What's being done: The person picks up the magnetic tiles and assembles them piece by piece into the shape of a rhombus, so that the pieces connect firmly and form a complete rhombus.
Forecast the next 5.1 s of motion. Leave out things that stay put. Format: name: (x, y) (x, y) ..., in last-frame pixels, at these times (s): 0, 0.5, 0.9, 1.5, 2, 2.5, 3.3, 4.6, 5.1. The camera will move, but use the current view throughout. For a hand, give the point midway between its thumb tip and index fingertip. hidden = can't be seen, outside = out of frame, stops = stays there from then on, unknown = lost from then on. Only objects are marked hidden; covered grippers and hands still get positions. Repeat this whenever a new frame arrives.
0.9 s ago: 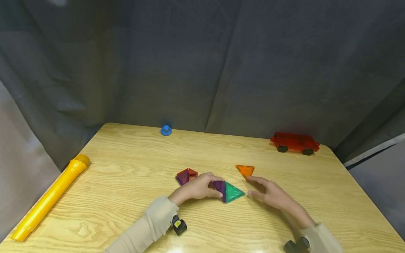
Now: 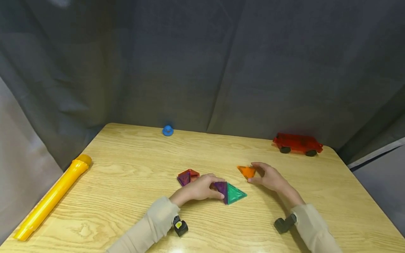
orange triangular magnetic tile: (247, 171) (249, 173) (248, 175) (241, 180) (239, 182) (237, 182) (238, 185) (238, 193) (238, 193)
purple triangular magnetic tile: (222, 189) (222, 189) (222, 189) (222, 189) (222, 189) (223, 187) (231, 184) (235, 183) (235, 183)
left hand: (230, 187) (230, 187) (230, 186) (230, 186) (230, 186) (234, 183) (237, 183) (234, 175) (208, 166)
right hand: (254, 170) (253, 171) (255, 174) (250, 179) (246, 178) (243, 181) (241, 183) stops

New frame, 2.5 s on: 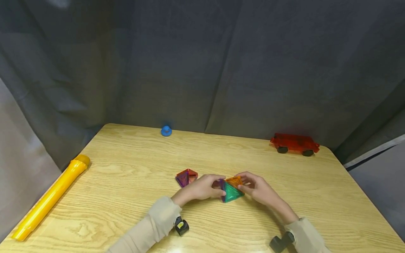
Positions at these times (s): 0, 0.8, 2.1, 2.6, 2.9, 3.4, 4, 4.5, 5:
orange triangular magnetic tile: (235, 181) (236, 185) (236, 192) (236, 192) (235, 192) (234, 190) (229, 188) (228, 188) (225, 186)
green triangular magnetic tile: (232, 193) (231, 193) (229, 190) (229, 189) (228, 189) (227, 188) (222, 186) (221, 185) (219, 184)
purple triangular magnetic tile: (221, 187) (229, 183) (233, 182) (233, 182) (232, 182) (231, 181) (225, 179) stops
red and purple magnetic tile pyramid: (187, 177) (187, 177) (187, 177) (188, 182) (187, 180) (195, 181) (205, 183) (210, 185) (210, 185)
left hand: (232, 183) (235, 182) (232, 174) (206, 166) (198, 174) (205, 177) (216, 178) (221, 180) (220, 179)
right hand: (241, 181) (239, 183) (241, 186) (239, 184) (239, 185) (238, 186) (233, 183) (232, 183) (230, 181)

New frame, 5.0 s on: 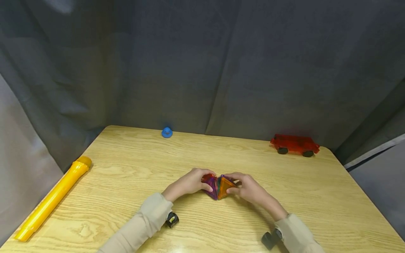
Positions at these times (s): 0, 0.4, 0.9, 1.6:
orange triangular magnetic tile: (225, 187) (223, 187) (224, 185) (224, 174)
purple triangular magnetic tile: (227, 178) (225, 178) (225, 176) (226, 166)
red and purple magnetic tile pyramid: (210, 186) (209, 186) (211, 185) (213, 174)
left hand: (220, 180) (221, 180) (222, 179) (223, 169)
right hand: (230, 182) (227, 181) (228, 180) (229, 168)

